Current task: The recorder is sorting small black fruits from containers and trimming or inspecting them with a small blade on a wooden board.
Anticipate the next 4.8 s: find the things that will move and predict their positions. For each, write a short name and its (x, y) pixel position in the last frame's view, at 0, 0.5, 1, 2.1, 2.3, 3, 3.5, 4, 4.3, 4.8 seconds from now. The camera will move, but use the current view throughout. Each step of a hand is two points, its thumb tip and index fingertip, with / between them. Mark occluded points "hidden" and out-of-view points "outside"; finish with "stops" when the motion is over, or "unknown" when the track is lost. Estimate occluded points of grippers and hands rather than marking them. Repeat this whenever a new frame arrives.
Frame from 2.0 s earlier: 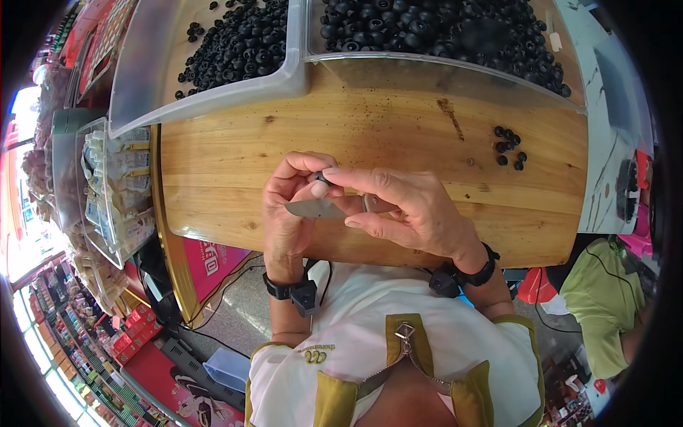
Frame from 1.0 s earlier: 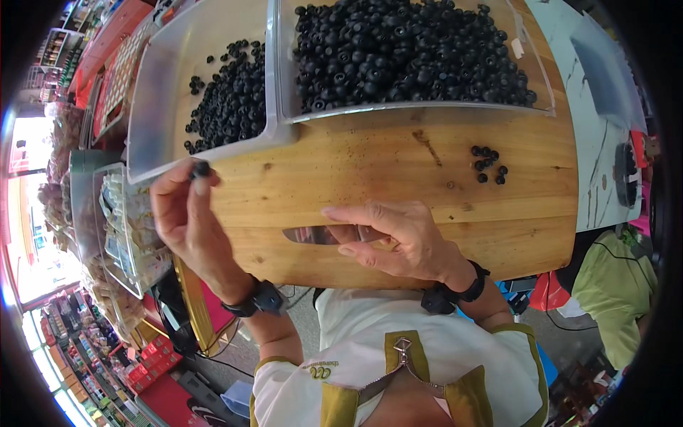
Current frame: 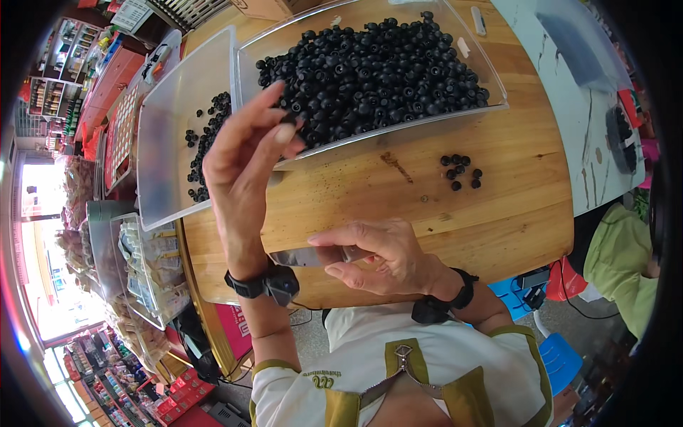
small knife: (327, 255) (331, 246) (320, 244) (329, 220) (331, 221) (328, 248) (327, 242) (321, 246) stops
small black fruit: (288, 121) (275, 222) hidden (224, 222) (200, 183) hidden hidden hidden hidden hidden
small black fruit: hidden hidden hidden hidden hidden hidden (303, 202) (301, 223) (296, 224) (301, 230)
left hand: (286, 128)/(277, 97) (277, 236)/(269, 211) (295, 251)/(284, 233) (230, 230)/(211, 222) (204, 190)/(189, 178) (348, 105)/(359, 88) (289, 213)/(287, 185) (296, 235)/(291, 208) (290, 237)/(286, 218) (289, 243)/(293, 223)
right hand: (331, 267)/(314, 237) (338, 260)/(318, 235) (327, 254)/(313, 234) (336, 229)/(328, 209) (336, 233)/(327, 209) (336, 265)/(323, 231) (336, 259)/(326, 202) (330, 257)/(306, 216) (330, 252)/(306, 225) (328, 254)/(307, 222)

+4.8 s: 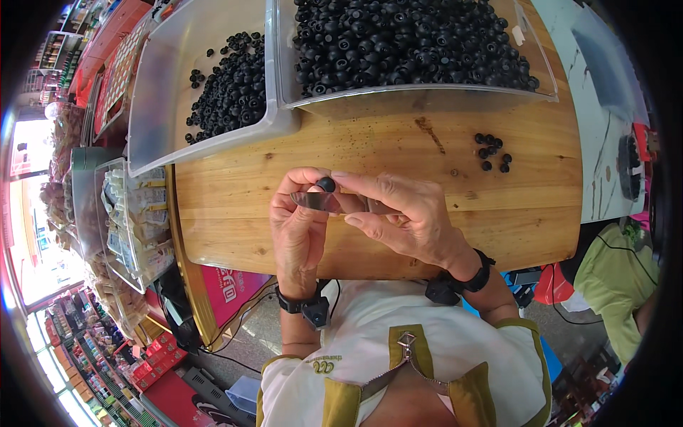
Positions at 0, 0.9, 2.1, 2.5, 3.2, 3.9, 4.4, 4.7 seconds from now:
left hand: (310, 198)/(315, 176) (310, 201)/(314, 181) (309, 197)/(306, 179) (310, 203)/(309, 185) (306, 209)/(302, 184) (304, 204)/(306, 187) (313, 208)/(312, 182) (318, 209)/(311, 179)
right hand: (354, 217)/(339, 175) (351, 220)/(334, 187) (352, 215)/(339, 183) (353, 214)/(339, 181) (351, 221)/(334, 191) (351, 221)/(333, 178) (350, 220)/(333, 185) (347, 221)/(332, 187)

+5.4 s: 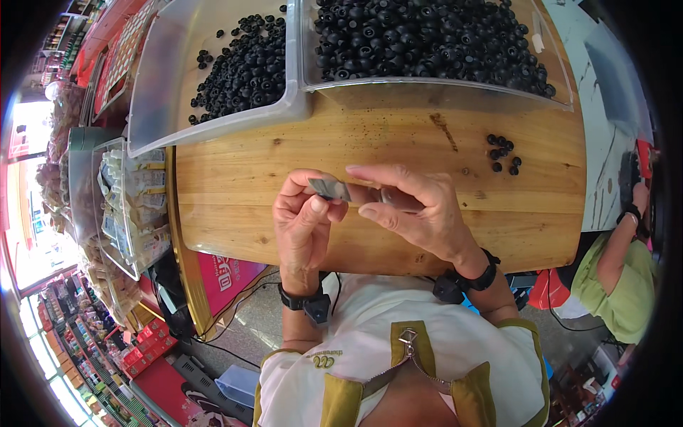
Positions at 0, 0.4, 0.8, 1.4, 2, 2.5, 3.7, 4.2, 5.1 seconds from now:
small knife: (364, 195) (357, 204) (380, 157) (383, 177) (385, 185) (374, 199) (361, 202) (359, 210) (383, 165)
small black fruit: (326, 195) (331, 188) (314, 214) hidden hidden hidden hidden hidden hidden
small black fruit: hidden hidden hidden hidden (373, 51) (336, 168) (339, 189) (337, 198) (234, 113)
left hand: (314, 204)/(315, 182) (324, 207)/(319, 177) (300, 225)/(312, 203) (281, 64)/(275, 27) (383, 59)/(382, 42) (325, 182)/(326, 152) (329, 209)/(324, 183) (316, 213)/(325, 189) (232, 128)/(218, 112)
right hand: (365, 210)/(356, 166) (358, 222)/(351, 173) (383, 177)/(378, 137) (380, 195)/(382, 155) (382, 203)/(383, 165) (376, 217)/(376, 147) (363, 217)/(352, 165) (361, 226)/(351, 173) (385, 184)/(383, 142)

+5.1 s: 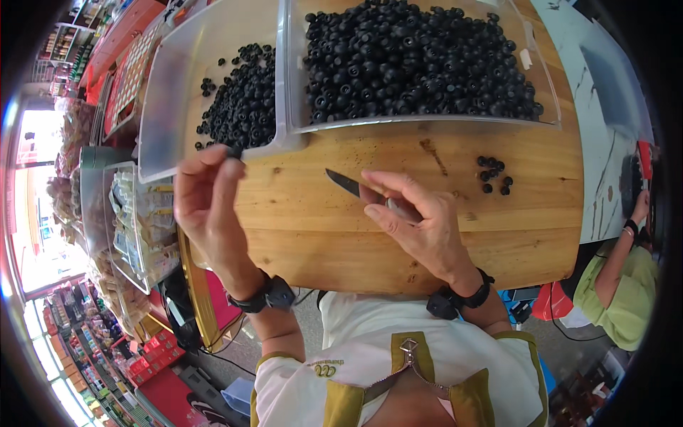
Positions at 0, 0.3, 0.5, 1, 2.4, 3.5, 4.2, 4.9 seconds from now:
small knife: (370, 195) (372, 200) (371, 204) (383, 198) (348, 223) (361, 208) (367, 221) (345, 231)
small black fruit: hidden hidden hidden (309, 172) (330, 211) (217, 133) hidden hidden
left hand: (232, 165)/(219, 151) (293, 118)/(291, 98) (309, 111)/(309, 91) (317, 186)/(290, 162) (316, 228)/(320, 202) (227, 144)/(205, 131) (408, 98)/(399, 84) (321, 219)/(311, 195)
right hand: (372, 212)/(370, 173) (371, 216)/(368, 178) (370, 219)/(369, 181) (379, 221)/(374, 180) (354, 236)/(347, 205) (364, 221)/(362, 191) (369, 233)/(369, 200) (353, 244)/(339, 193)

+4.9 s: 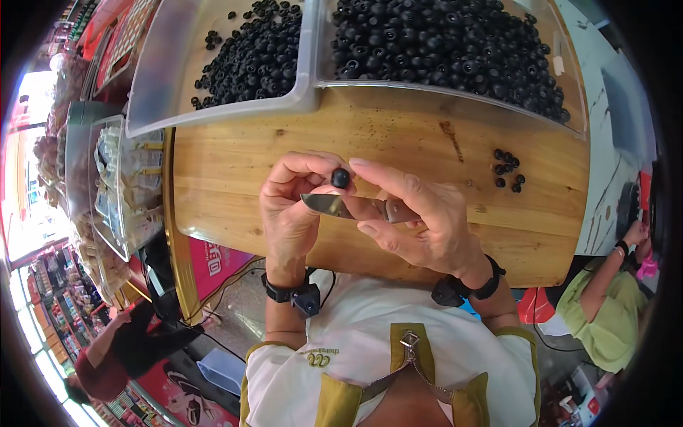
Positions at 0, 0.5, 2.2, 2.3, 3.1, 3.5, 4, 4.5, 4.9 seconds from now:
small knife: (362, 208) (360, 203) (411, 172) (410, 173) (546, 333) (578, 309) (486, 234) (379, 197) (372, 203)
small black fruit: hidden hidden hidden hidden (339, 85) (307, 163) (312, 197) (353, 183) (347, 185)
left hand: (334, 191)/(326, 163) (327, 200)/(321, 175) (351, 56)/(363, 43) (349, 56)/(362, 43) (348, 105)/(318, 74) (314, 181)/(281, 167) (315, 212)/(305, 186) (345, 195)/(346, 178) (344, 193)/(338, 176)
right hand: (367, 223)/(361, 164) (368, 218)/(356, 172) (402, 192)/(403, 155) (404, 192)/(405, 155) (521, 340)/(428, 220) (540, 303)/(527, 247) (400, 266)/(400, 188) (378, 202)/(354, 172) (371, 213)/(355, 175)

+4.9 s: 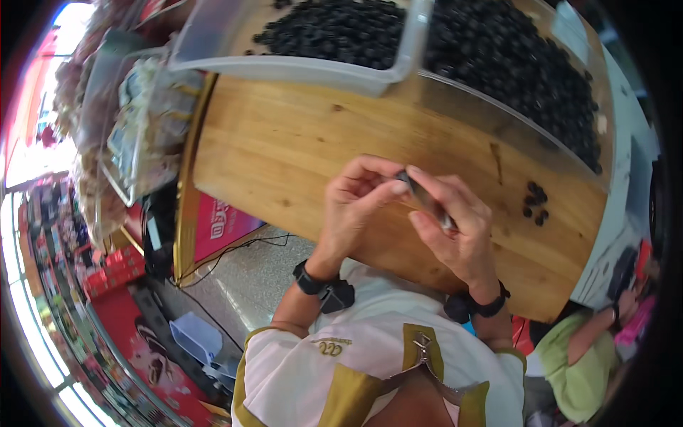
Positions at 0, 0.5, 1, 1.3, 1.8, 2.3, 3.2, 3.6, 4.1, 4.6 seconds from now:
small knife: (427, 201) (422, 196) (417, 204) (449, 170) (422, 208) (412, 207) (420, 210) (419, 210) (440, 183) (469, 209)
small black fruit: (402, 177) (403, 174) (400, 184) (384, 209) (391, 179) (401, 180) (403, 188) (401, 189) (336, 37) hidden
left hand: (398, 184)/(395, 167) (391, 180)/(394, 166) (388, 188)/(391, 175) (377, 200)/(385, 194) (380, 179)/(389, 173) (386, 180)/(393, 170) (390, 189)/(396, 175) (386, 194)/(393, 178) (335, 45)/(323, 6) (529, 109)/(545, 96)
right hand: (421, 210)/(419, 170) (426, 209)/(433, 190) (419, 218)/(425, 194) (444, 187)/(448, 170) (428, 217)/(434, 180) (419, 223)/(420, 185) (421, 224)/(427, 198) (423, 222)/(426, 197) (440, 196)/(446, 173) (465, 219)/(483, 186)

